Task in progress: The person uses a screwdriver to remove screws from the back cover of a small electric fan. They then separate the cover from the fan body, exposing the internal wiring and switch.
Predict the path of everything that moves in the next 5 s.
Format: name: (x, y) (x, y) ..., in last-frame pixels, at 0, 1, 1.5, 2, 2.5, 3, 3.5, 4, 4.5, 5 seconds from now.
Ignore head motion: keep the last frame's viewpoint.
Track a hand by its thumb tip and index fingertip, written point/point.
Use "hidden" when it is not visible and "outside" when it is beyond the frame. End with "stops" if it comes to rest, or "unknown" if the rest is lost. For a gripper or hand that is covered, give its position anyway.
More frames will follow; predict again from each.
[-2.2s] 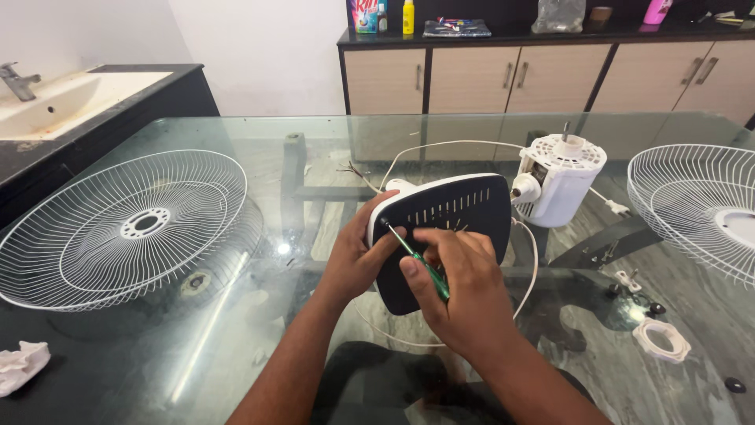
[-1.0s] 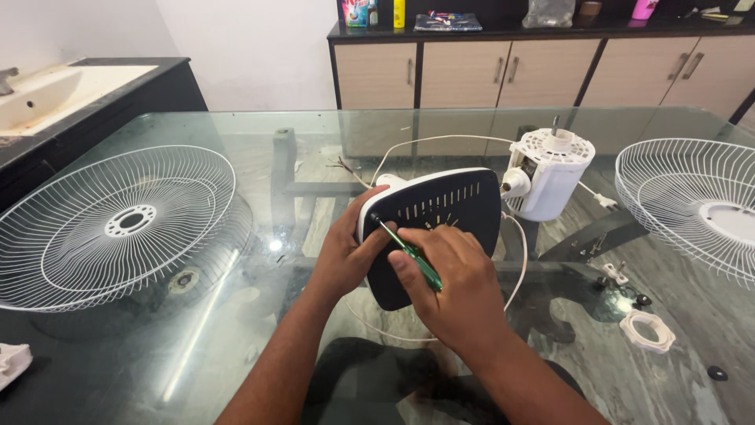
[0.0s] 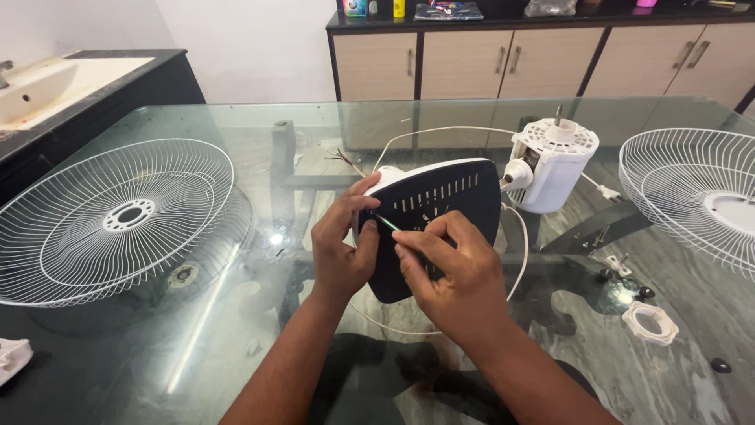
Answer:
right hand: (401, 254)/(399, 235) (397, 252)/(406, 240) (395, 254)/(397, 238) (402, 255)/(403, 233) (402, 253)/(403, 236) (396, 249)/(405, 235) (403, 252)/(405, 235) (404, 249)/(414, 244) (398, 250)/(411, 242) (389, 255)/(406, 241)

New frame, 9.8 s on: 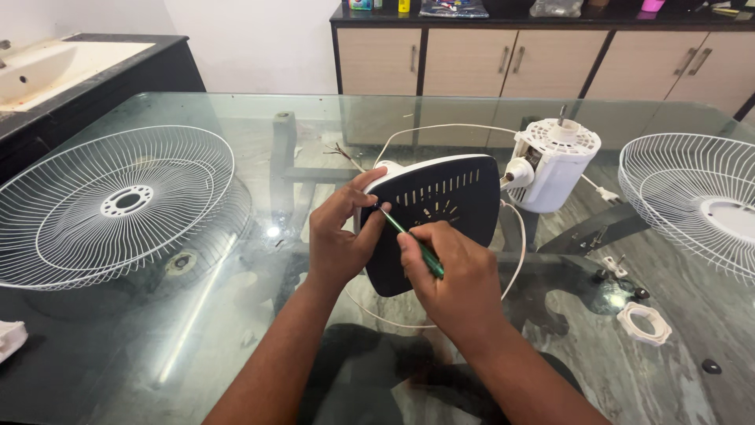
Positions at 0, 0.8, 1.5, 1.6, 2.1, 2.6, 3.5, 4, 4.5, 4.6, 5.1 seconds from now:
left hand: (385, 206)/(367, 205) (384, 207)/(373, 198) (383, 209)/(375, 201) (385, 207)/(374, 201) (385, 207)/(370, 204) (387, 207)/(369, 204) (384, 207)/(369, 204) (385, 204)/(368, 204) (384, 207)/(373, 194) (379, 210)/(377, 191) (378, 213)/(378, 198)
right hand: (400, 239)/(410, 238) (400, 249)/(399, 230) (398, 250)/(400, 232) (395, 246)/(409, 218) (395, 249)/(398, 232) (400, 248)/(401, 231) (400, 242)/(405, 227) stops

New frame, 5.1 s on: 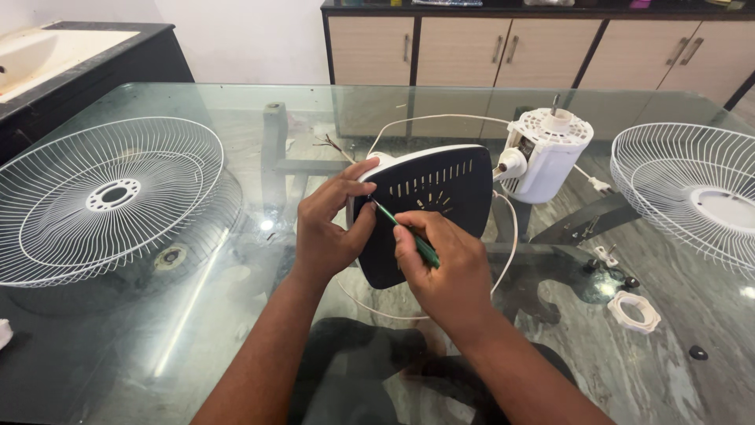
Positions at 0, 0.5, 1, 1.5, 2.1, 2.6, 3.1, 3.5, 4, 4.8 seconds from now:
right hand: (396, 231)/(400, 220) (395, 229)/(409, 224) (389, 236)/(404, 215) (389, 238)/(399, 219) (378, 247)/(385, 231) (394, 249)/(391, 228) (399, 229)/(411, 234) (392, 244)/(394, 225) (394, 241)/(393, 222) (399, 230)/(407, 228)

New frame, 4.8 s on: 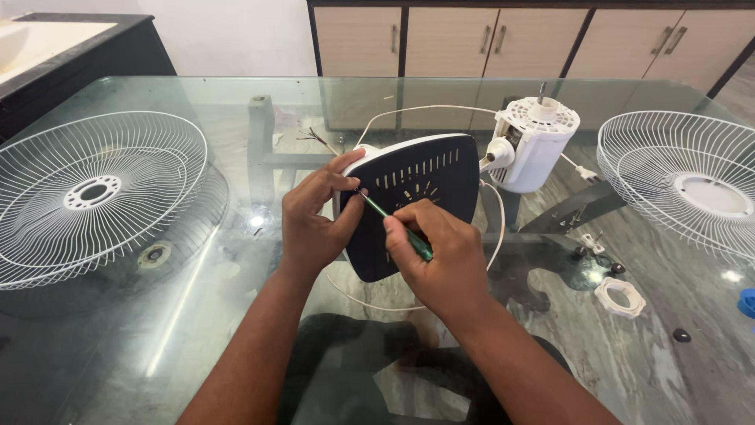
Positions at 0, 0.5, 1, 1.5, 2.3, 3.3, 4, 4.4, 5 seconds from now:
green-handled screwdriver: (396, 224) (399, 226) (395, 229) (396, 230) (402, 223) (414, 215) (444, 197) (445, 191) (451, 197)
small screw with black rubber foot: (359, 190) (361, 193) (360, 190) (362, 190) (362, 190) (370, 187) (376, 188) (408, 210) (408, 207)
left hand: (361, 193)/(353, 187) (364, 195)/(353, 190) (362, 194)/(353, 188) (363, 194)/(354, 189) (362, 194)/(353, 189) (371, 195)/(364, 179) (376, 193)/(373, 178) (409, 216)/(405, 200) (410, 213)/(400, 201)
right hand: (388, 222)/(396, 220) (388, 219)/(396, 218) (376, 234)/(382, 214) (386, 232)/(390, 219) (391, 226)/(401, 217) (404, 212)/(413, 205) (415, 207)/(409, 192) (401, 226)/(412, 205) (402, 220)/(415, 207)

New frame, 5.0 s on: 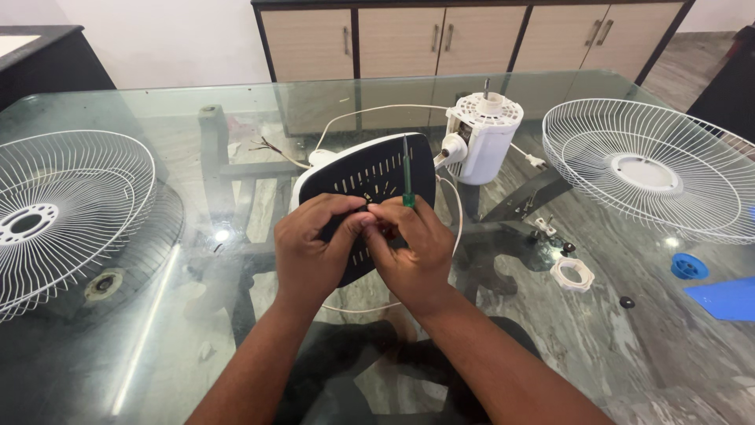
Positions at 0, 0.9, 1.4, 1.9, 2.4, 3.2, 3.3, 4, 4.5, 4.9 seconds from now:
green-handled screwdriver: (408, 194) (403, 201) (401, 201) (404, 185) (580, 187) (614, 223) (615, 226) (635, 208) (547, 153) (436, 177)
white fan base with black vented cover: (367, 204) (365, 205) (366, 203) (368, 197) (386, 200) (377, 206) (375, 203) (363, 202) (336, 204) (343, 197)
small screw with black rubber foot: (367, 208) (359, 211) (363, 210) hidden hidden hidden hidden (594, 242) stops
left hand: (370, 214)/(358, 202) (363, 214)/(350, 210) (361, 217)/(349, 209) (369, 216)/(359, 206) (333, 197)/(324, 189) (309, 188)/(291, 173) (314, 189)/(284, 161) (294, 182)/(286, 165) (252, 179)/(251, 161) (294, 191)/(289, 181)
right hand: (363, 221)/(374, 207) (365, 222)/(369, 212) (369, 224)/(372, 211) (372, 221)/(381, 218) (556, 187)/(563, 183) (587, 248)/(591, 241) (584, 250)/(588, 243) (601, 225)/(604, 218) (523, 138)/(524, 121) (427, 177)/(427, 162)

